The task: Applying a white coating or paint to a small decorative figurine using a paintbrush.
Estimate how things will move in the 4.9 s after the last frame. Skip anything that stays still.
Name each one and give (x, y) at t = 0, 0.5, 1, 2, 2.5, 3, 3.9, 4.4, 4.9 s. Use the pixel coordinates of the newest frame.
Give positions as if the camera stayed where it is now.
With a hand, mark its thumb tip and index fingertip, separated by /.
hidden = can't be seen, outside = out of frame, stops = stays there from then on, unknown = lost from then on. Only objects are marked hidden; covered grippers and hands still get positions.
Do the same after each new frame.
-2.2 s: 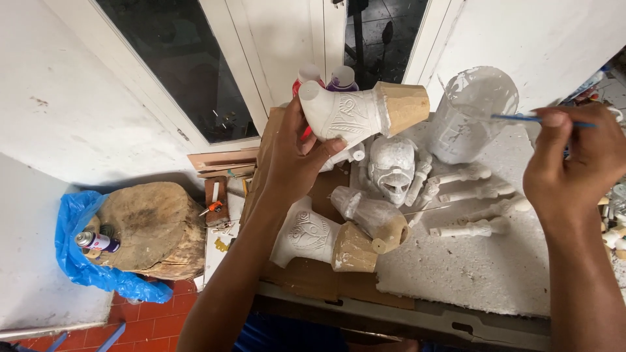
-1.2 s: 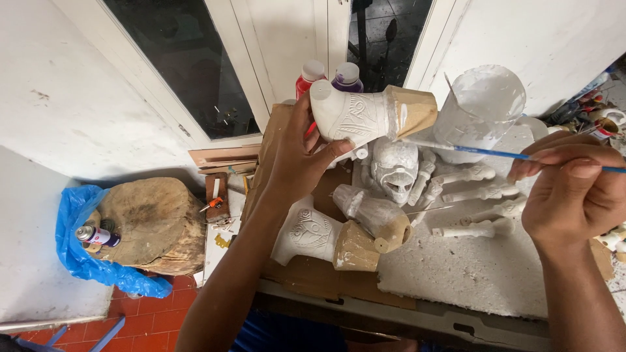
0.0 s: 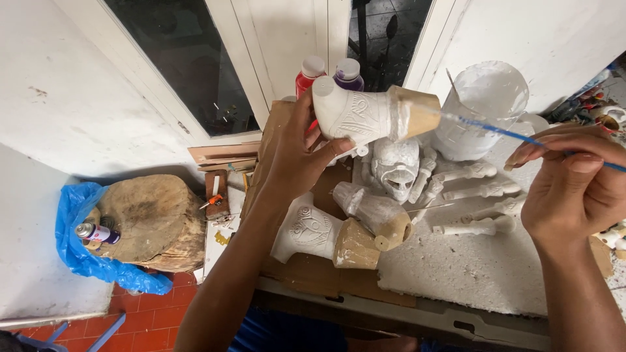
white carved figurine torso with tan base: (374, 113) (366, 108) (362, 106) (358, 106) (359, 107) (376, 128) (400, 119) (392, 126) (390, 121)
thin blue paintbrush: (518, 137) (508, 150) (510, 146) (500, 142) (521, 137) (481, 87) (477, 104) (467, 107) (462, 108)
left hand: (350, 142)/(325, 86) (342, 135)/(320, 81) (336, 122)/(321, 89) (320, 107)/(320, 107) (319, 107)/(322, 105) (335, 118)/(340, 118) (361, 175)/(346, 89) (368, 169)/(345, 100) (366, 159)/(347, 97)
right hand: (587, 159)/(557, 149) (575, 151)/(545, 152) (577, 158)/(543, 155) (559, 143)/(527, 146) (593, 151)/(558, 145) (500, 151)/(508, 114) (507, 146)/(504, 105) (500, 134)/(488, 100) (496, 135)/(483, 105)

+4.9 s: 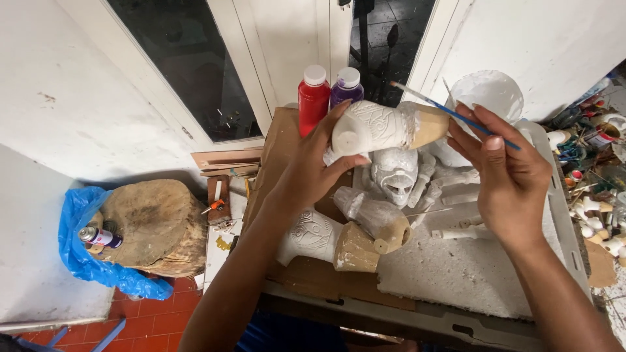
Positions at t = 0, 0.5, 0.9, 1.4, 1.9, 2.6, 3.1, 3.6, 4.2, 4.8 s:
white carved figurine torso with tan base: (387, 127) (367, 116) (368, 118) (367, 120) (364, 118) (361, 118) (361, 118) (356, 115) stops
thin blue paintbrush: (456, 115) (516, 124) (495, 137) (499, 147) (489, 137) (490, 145) (492, 144) (544, 116) (544, 114) (551, 98)
left hand: (365, 163)/(346, 104) (340, 133)/(326, 97) (340, 134)/(327, 99) (340, 135)/(328, 102) (336, 130)/(321, 101) (334, 124)/(322, 103) (333, 126)/(323, 103) (330, 122)/(317, 98) (329, 124)/(323, 101) (329, 123)/(317, 99)
right hand: (488, 140)/(475, 112) (586, 138)/(550, 130) (544, 151)/(514, 145) (555, 149)/(530, 151) (543, 144)/(513, 145) (529, 146)/(502, 150) (527, 146)/(498, 145) (609, 128)/(579, 127) (593, 110)/(570, 114) outside/(606, 134)

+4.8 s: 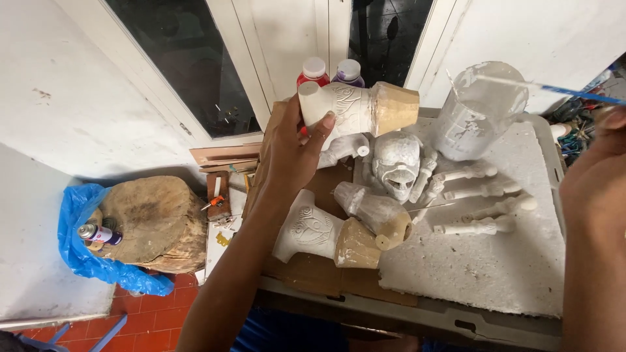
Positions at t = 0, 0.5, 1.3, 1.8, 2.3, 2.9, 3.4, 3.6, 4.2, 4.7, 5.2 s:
white carved figurine torso with tan base: (357, 109) (362, 116) (365, 120) (365, 121) stops
thin blue paintbrush: (558, 90) (493, 124) (503, 126) (508, 133) (499, 141) (498, 138) (496, 131) (495, 123) (494, 130) (497, 135) (495, 139)
left hand: (329, 118)/(316, 93) (333, 119)/(326, 110) (334, 121)/(329, 108) (334, 120)/(330, 117) (332, 119)/(326, 123) (330, 116)/(322, 131) (327, 112)/(320, 131) (324, 111)/(320, 130) (330, 113)/(335, 120) stops
right hand: outside/(614, 127) (550, 138)/(521, 126) (575, 128)/(542, 129) (563, 132)/(534, 133) (556, 129)/(528, 140) (549, 130)/(519, 136) (556, 129)/(526, 128) (559, 127)/(528, 125) (560, 125)/(530, 128) (553, 131)/(521, 133) (555, 129)/(528, 138)

